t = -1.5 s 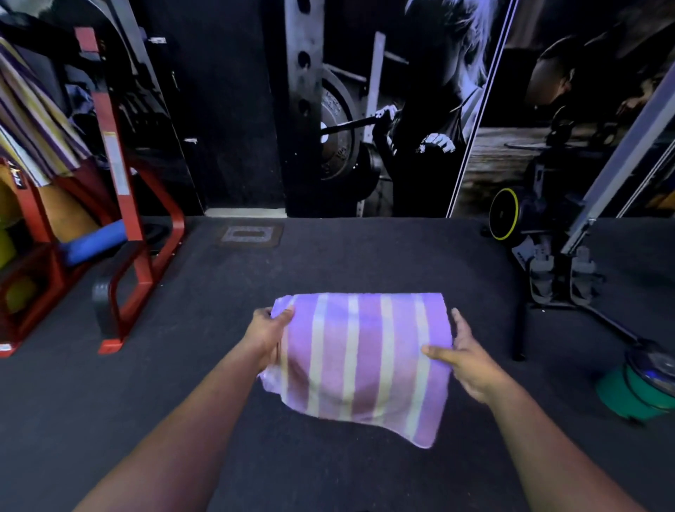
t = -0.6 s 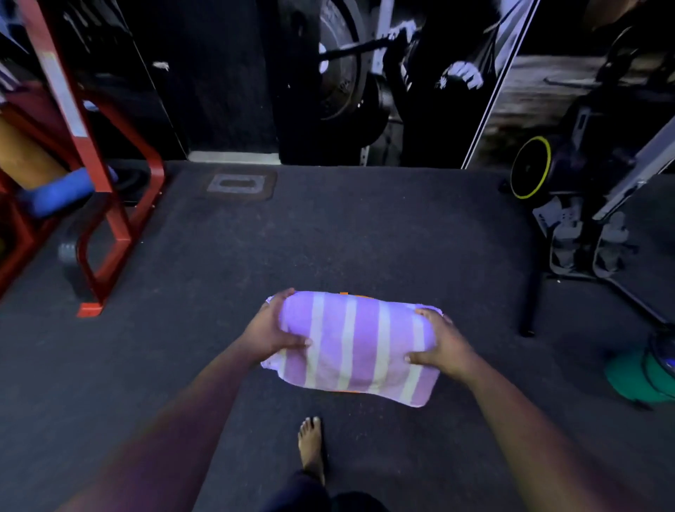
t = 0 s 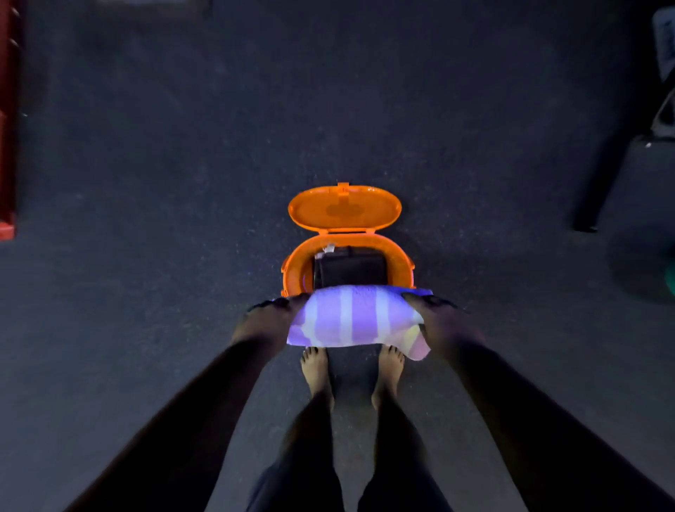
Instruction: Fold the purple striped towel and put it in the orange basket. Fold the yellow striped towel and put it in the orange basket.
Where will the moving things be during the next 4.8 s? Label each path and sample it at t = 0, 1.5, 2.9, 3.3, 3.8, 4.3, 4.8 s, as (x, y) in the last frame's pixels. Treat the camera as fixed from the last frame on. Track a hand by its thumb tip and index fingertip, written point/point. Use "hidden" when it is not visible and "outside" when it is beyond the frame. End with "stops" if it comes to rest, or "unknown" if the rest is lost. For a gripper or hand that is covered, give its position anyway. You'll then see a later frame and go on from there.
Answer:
purple striped towel: (354, 317) (347, 272) (337, 276) (337, 276) hidden hidden hidden
left hand: (287, 317)/(304, 286) (346, 280)/(336, 255) (343, 339)/(300, 305) outside outside unknown
right hand: (416, 323)/(401, 292) (351, 280)/(355, 256) (361, 313)/(378, 282) (292, 479)/(296, 385) outside unknown

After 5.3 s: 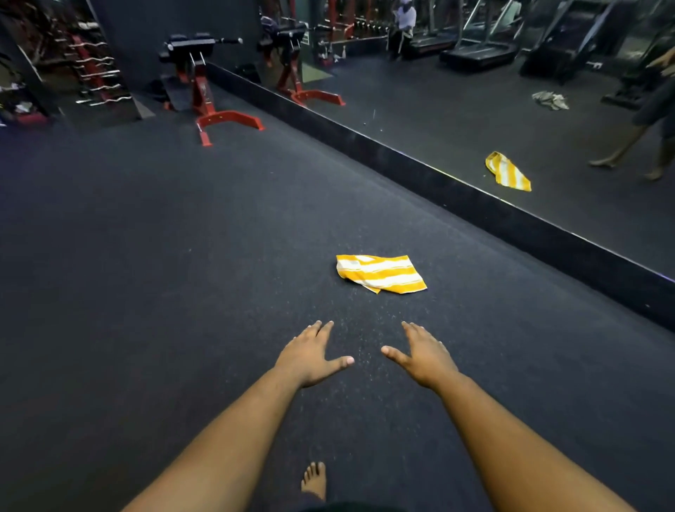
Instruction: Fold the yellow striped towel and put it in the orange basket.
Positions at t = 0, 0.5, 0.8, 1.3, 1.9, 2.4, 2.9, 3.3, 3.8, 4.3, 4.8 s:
yellow striped towel: (381, 273) (381, 273) (381, 273) (381, 273) (381, 273) (381, 274) (367, 236) (368, 221) (369, 262) (359, 369) outside
left hand: (353, 358)/(328, 319) (337, 247)/(322, 229) (339, 216)/(326, 203) (335, 189)/(324, 191) (335, 242)/(328, 240) (338, 259)/(332, 256) (351, 211)/(347, 210) (357, 179)/(359, 190) (365, 198)/(388, 212) (367, 310)/(414, 313) outside
right hand: (383, 347)/(406, 320) (362, 246)/(380, 237) (359, 212)/(374, 208) (351, 188)/(364, 198) (349, 245)/(355, 245) (356, 261)/(355, 262) (370, 219)/(371, 222) (381, 195)/(382, 201) (386, 232)/(386, 239) (378, 352)/(372, 357) outside

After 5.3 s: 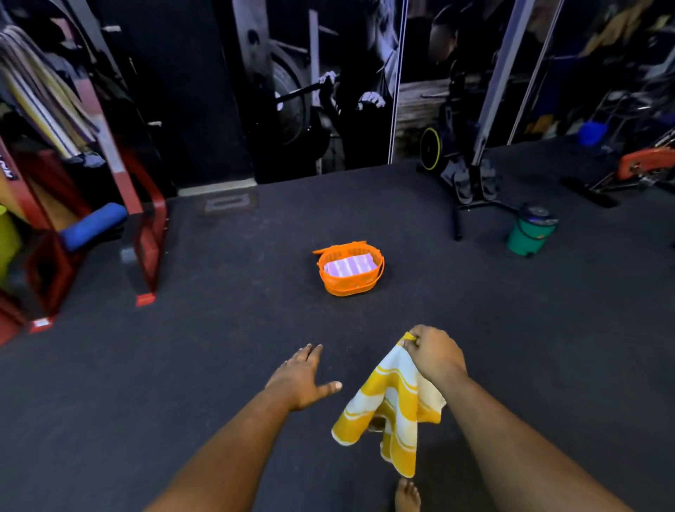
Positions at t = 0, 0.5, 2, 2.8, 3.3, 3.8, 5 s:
yellow striped towel: (392, 401) (398, 290) (350, 209) (359, 214) (357, 207) (352, 198) (354, 201)
left hand: (342, 375)/(319, 334) (368, 274)/(340, 257) (359, 155)/(358, 165) (349, 177)/(345, 178) (332, 182)/(330, 184) (304, 168)/(307, 171) (337, 150)/(336, 157)
right hand: (405, 336)/(410, 340) (402, 238)/(409, 243) (364, 168)/(366, 172) (358, 164)/(364, 168) (363, 147)/(366, 155) (395, 151)/(396, 162) (358, 163)/(354, 151)

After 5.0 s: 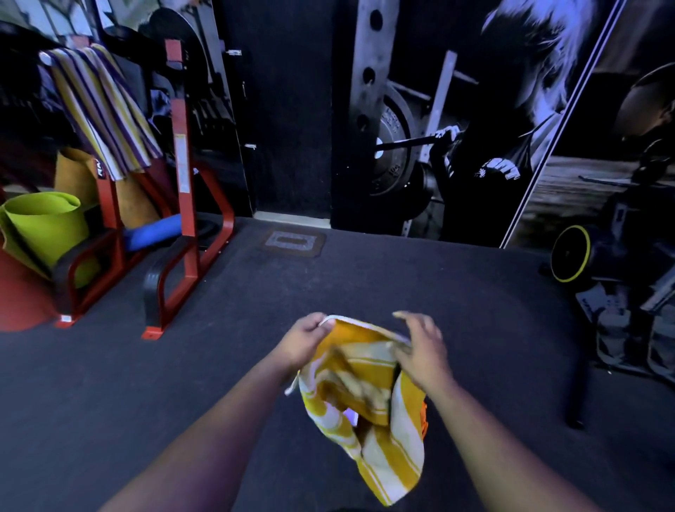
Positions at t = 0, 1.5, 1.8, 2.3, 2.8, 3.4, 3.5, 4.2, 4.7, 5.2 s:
yellow striped towel: (366, 396) (354, 402) (359, 395) (369, 403) (371, 395) (358, 413) (357, 415) (358, 413) (356, 385) (337, 365)
left hand: (343, 327)/(335, 340) (343, 359)/(327, 354) (290, 352)/(288, 355) (331, 367)/(323, 363) (320, 326)/(320, 337) (356, 340)/(358, 340) (355, 339)/(358, 339) (357, 333)/(363, 328) (336, 287)/(344, 284) (275, 277)/(281, 285)
right hand: (384, 354)/(386, 323) (388, 336)/(389, 335) (429, 327)/(435, 327) (385, 340)/(385, 338) (402, 334)/(416, 342) (369, 336)/(363, 337) (369, 338)/(358, 339) (377, 335)/(364, 319) (365, 329)/(378, 334) (421, 309)/(430, 319)

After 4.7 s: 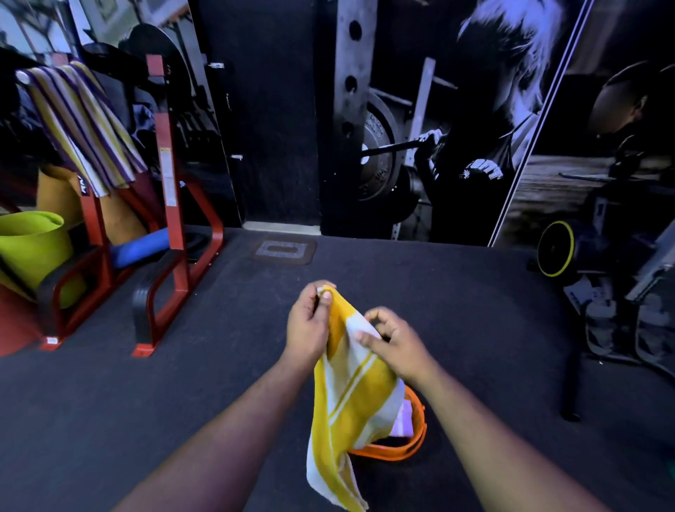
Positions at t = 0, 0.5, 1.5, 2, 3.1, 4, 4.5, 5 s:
yellow striped towel: (349, 391) (330, 371) (367, 360) (342, 357) (388, 363) (364, 363) (376, 371) (376, 376)
left hand: (324, 293)/(332, 290) (263, 286)/(269, 294) (306, 288)/(312, 291) (350, 287)/(328, 284) (355, 315)/(353, 302) (343, 351)/(338, 335) (351, 339)/(343, 327) (360, 337)/(329, 312)
right hand: (355, 334)/(368, 338) (409, 311)/(419, 319) (456, 261)/(460, 265) (405, 347)/(407, 306) (424, 277)/(419, 277) (411, 315)/(410, 305) (403, 317)/(402, 313) (376, 319)/(402, 298)

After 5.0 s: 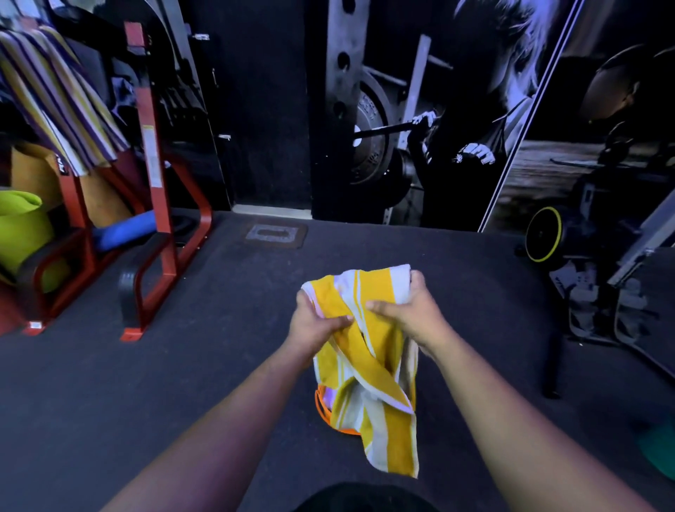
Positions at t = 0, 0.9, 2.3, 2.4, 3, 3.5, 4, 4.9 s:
yellow striped towel: (367, 357) (337, 331) (343, 350) (341, 356) (365, 376) (357, 373) (334, 392) (331, 395)
left hand: (352, 319)/(321, 294) (339, 279)/(339, 275) (319, 282)/(311, 275) (330, 279)/(322, 272) (345, 372)/(339, 367) (338, 350)/(325, 347) (353, 327)/(347, 323) (345, 314)/(352, 290)
right hand: (368, 301)/(394, 281) (366, 304)/(388, 297) (343, 345)/(359, 319) (326, 355)/(347, 329) (382, 299)/(373, 303) (413, 336)/(408, 348) (354, 357)/(359, 343) (350, 340)/(355, 321)

